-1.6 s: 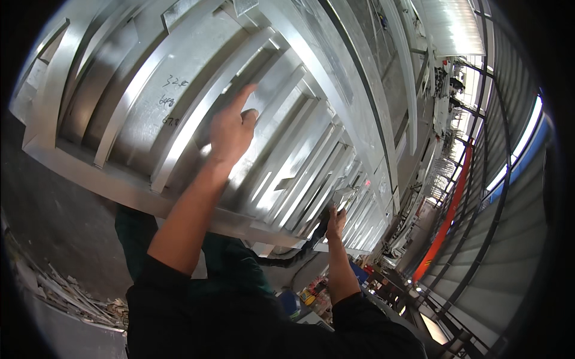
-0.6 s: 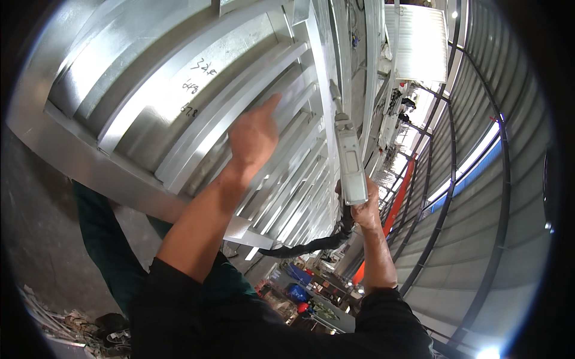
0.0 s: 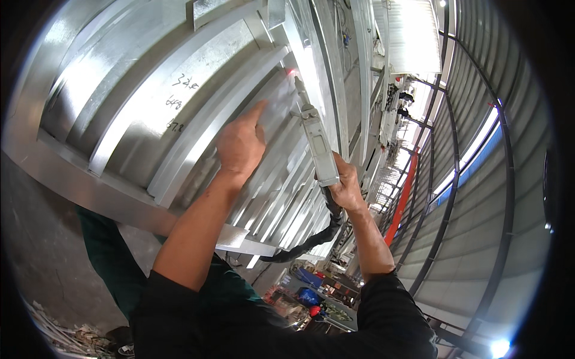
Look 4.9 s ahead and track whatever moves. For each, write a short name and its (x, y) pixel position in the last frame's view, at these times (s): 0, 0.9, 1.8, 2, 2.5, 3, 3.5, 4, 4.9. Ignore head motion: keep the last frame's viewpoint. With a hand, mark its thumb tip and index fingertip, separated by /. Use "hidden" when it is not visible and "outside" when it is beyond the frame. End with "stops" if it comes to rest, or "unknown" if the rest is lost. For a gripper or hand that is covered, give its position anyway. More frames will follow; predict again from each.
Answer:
handheld laser welding gun: (318, 146) (312, 142) (335, 194) (331, 217) (290, 162) (270, 130) (270, 122) (266, 126) (218, 252)
left hand: (259, 126)/(263, 100) (258, 127)/(262, 102) (251, 126)/(255, 100) (238, 126)/(245, 101) (241, 155)/(247, 121) (239, 156)/(234, 137) (235, 156)/(236, 158) (228, 161)/(228, 162) (251, 112)/(273, 98)
right hand: (321, 174)/(319, 157) (315, 170)/(316, 148) (340, 235)/(317, 214) (334, 255)/(303, 241) (270, 201)/(260, 185) (252, 152)/(250, 146) (257, 142)/(246, 143) (252, 145)/(247, 143) (206, 285)/(196, 272)

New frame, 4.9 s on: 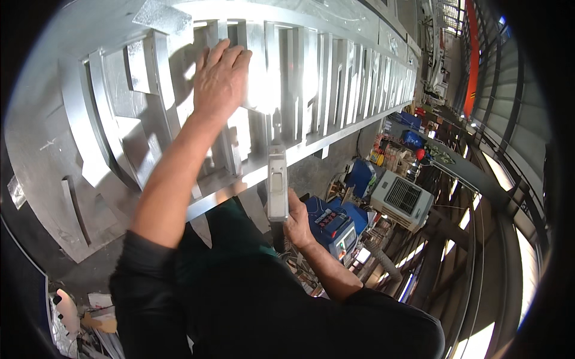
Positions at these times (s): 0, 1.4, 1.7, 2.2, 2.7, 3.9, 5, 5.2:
handheld laser welding gun: (278, 180) (266, 167) (264, 165) (258, 164) (257, 167) (368, 100) (356, 88) (356, 88)
left hand: (241, 72)/(246, 49) (235, 81)/(246, 60) (237, 86)/(246, 60) (241, 91)/(245, 60) (241, 92)/(245, 61) (195, 79)/(209, 58) (262, 174)/(270, 148) (258, 179)/(264, 158)
right hand: (275, 207)/(273, 195) (261, 194)/(262, 177) (258, 192)/(261, 175) (253, 191)/(257, 175) (252, 195)/(256, 178) (364, 105)/(364, 107) (348, 97)/(356, 97) (348, 97)/(356, 97)

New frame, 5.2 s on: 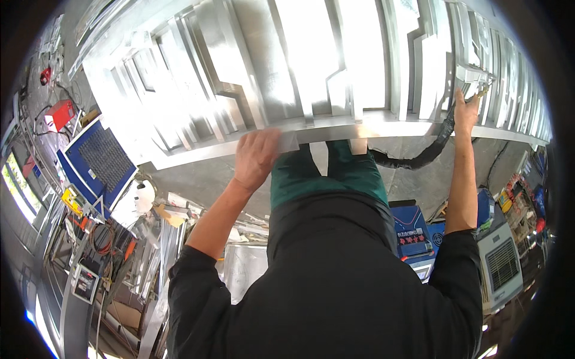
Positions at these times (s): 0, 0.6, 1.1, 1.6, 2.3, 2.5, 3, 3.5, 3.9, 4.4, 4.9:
handheld laser welding gun: (472, 77) (472, 78) (471, 76) (477, 82) (378, 188) (346, 185) (349, 162) (344, 148) (340, 146) stops
small rectangular metal plate: (279, 142) (228, 146) (224, 138) stops
left hand: (274, 150)/(275, 130) (240, 151)/(224, 126) (334, 92)/(330, 81) (340, 94)/(337, 84) (355, 96)/(353, 86) (357, 99)/(355, 90) (356, 96)/(357, 88) (356, 97)/(360, 88) (360, 98)/(362, 89) (360, 95)/(359, 82) (362, 98)/(359, 81)
right hand: (457, 87)/(473, 93) (457, 87)/(472, 95) (458, 89)/(470, 92) (465, 95)/(471, 90) (355, 214)/(371, 185) (326, 206)/(335, 187) (329, 192)/(337, 170) (329, 182)/(337, 159) (326, 174)/(335, 158) (322, 172)/(331, 156) (325, 172)/(337, 153)

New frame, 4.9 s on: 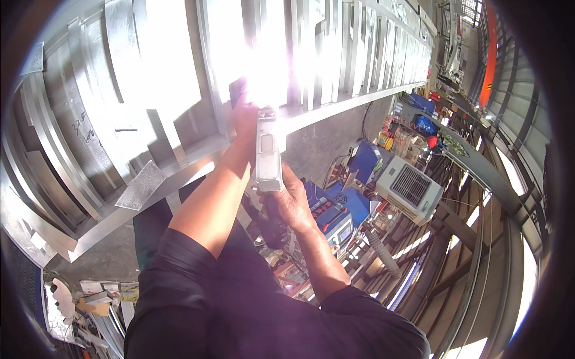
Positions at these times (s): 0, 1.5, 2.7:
handheld laser welding gun: (268, 149) (297, 203) (304, 196)
left hand: (252, 101)/(246, 85) (252, 110)/(238, 102) (258, 129)/(255, 108)
right hand: (268, 179)/(265, 159) (290, 229)/(280, 211) (300, 230)/(285, 212)

